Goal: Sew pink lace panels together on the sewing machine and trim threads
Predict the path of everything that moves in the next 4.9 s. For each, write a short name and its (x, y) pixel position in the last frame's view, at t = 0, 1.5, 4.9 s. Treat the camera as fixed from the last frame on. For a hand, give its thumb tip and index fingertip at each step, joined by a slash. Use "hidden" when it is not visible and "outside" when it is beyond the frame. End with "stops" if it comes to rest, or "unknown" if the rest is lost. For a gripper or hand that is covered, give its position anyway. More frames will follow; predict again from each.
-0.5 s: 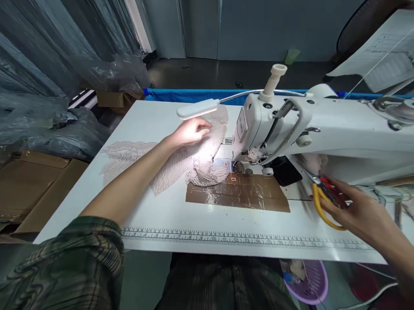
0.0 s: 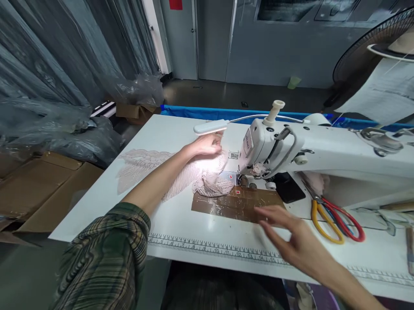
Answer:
pink lace panel: (213, 177) (191, 159) (222, 148)
left hand: (219, 149)/(217, 150) (177, 137)/(181, 135) (185, 173)/(181, 180)
right hand: (265, 222)/(255, 209) (207, 156)/(207, 149) unknown

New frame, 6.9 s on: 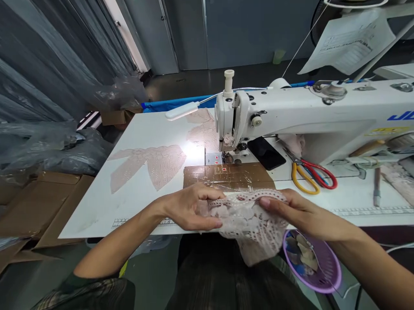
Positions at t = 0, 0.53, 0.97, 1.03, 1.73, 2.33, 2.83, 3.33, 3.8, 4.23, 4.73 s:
pink lace panel: (249, 220) (229, 183) (229, 185) (228, 185) (206, 193) (203, 187) stops
left hand: (224, 227)/(224, 218) (198, 167)/(196, 163) (214, 197)/(218, 183) (215, 196)/(217, 181) (210, 178)/(204, 165) (202, 175)/(195, 161) (202, 178)/(198, 163) (203, 176)/(197, 162) (203, 175)/(196, 161) (198, 169)/(195, 158) (215, 180)/(218, 171)
right hand: (258, 202)/(257, 223) (252, 167)/(260, 177) (244, 167)/(242, 167) (240, 166)/(238, 166) (228, 180)/(220, 172) (228, 174)/(219, 166) (226, 178)/(217, 171) (229, 182)/(219, 180) (228, 185)/(217, 182) stops

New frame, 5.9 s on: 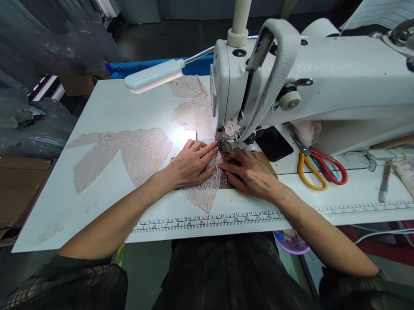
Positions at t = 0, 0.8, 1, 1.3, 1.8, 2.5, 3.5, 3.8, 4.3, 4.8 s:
pink lace panel: (202, 179) (203, 178) (204, 175) (205, 169) (207, 163) (205, 162) (203, 156) (203, 155) (206, 157) (203, 153)
left hand: (216, 169)/(218, 152) (217, 172)/(219, 165) (216, 173)/(218, 164) (217, 168)/(219, 157) (218, 160)/(219, 151) (203, 158)/(207, 148) (211, 178)/(208, 182) (215, 190)/(218, 180) (211, 184)/(217, 185) (212, 183)/(216, 185)
right hand: (228, 174)/(218, 169) (227, 175)/(218, 167) (226, 174)/(219, 165) (225, 168)/(219, 159) (226, 167)/(219, 159) (246, 168)/(234, 162) (222, 186)/(221, 189) (222, 185)/(220, 188) (236, 154)/(233, 157) (232, 166)/(219, 161)

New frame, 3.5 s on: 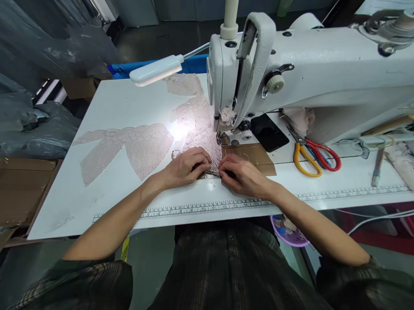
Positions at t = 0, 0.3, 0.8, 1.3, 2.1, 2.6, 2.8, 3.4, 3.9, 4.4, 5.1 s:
pink lace panel: (202, 146) (202, 146) (205, 147) (203, 145) (202, 140) (201, 139) (200, 138) (199, 134) (198, 133) (197, 130) (196, 127)
left hand: (210, 166)/(207, 171) (214, 177)/(217, 169) (210, 172)/(216, 173) (211, 172)/(215, 174) (214, 172)/(212, 178) (214, 167)/(214, 171) (215, 164)/(215, 167) (216, 160)/(216, 161) (217, 162)/(215, 164) (215, 165)/(218, 159) (215, 162)/(217, 152)
right hand: (221, 174)/(220, 178) (221, 173)/(219, 176) (233, 145)/(231, 148) (230, 157)/(218, 153) (229, 161)/(217, 158) (226, 158)/(217, 150) (226, 158)/(217, 150) (235, 149)/(226, 144) (229, 158)/(218, 155) (227, 159)/(217, 152) (228, 159)/(217, 152)

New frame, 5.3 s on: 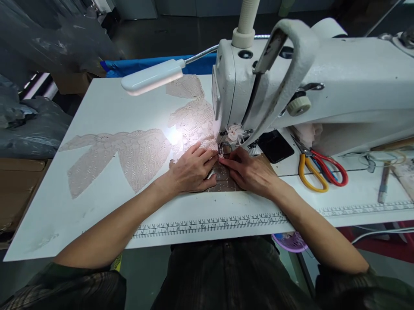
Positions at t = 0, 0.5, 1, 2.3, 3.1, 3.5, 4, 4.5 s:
pink lace panel: (197, 134) (196, 130) (195, 127) (199, 118) (192, 125) stops
pink lace panel: (118, 153) (118, 153) (118, 153) (118, 153) (118, 153) (118, 153) (123, 156) (19, 160)
left hand: (217, 173)/(219, 160) (218, 172)/(217, 157) (219, 172)/(218, 154) (200, 117)/(196, 102) (156, 153)/(151, 163) (159, 155)/(152, 164) (140, 144)/(141, 151) outside
right hand: (230, 170)/(218, 160) (229, 166)/(220, 159) (236, 151)/(229, 154) (235, 160)/(229, 152) (234, 163)/(226, 150) (226, 169)/(219, 160) (155, 176)/(145, 158) (157, 177)/(146, 168)

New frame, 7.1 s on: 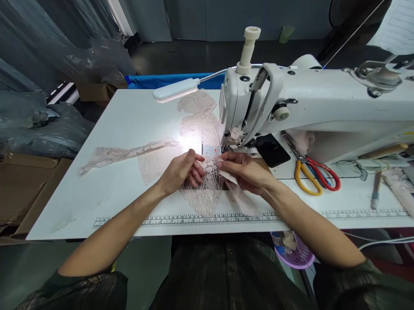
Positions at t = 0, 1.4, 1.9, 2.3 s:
pink lace panel: (217, 185) (202, 186) stops
left hand: (196, 150)/(205, 162) (208, 172)/(198, 155) (205, 172)/(196, 156) (203, 174)/(197, 158)
right hand: (215, 164)/(217, 162) (230, 172)/(222, 167) stops

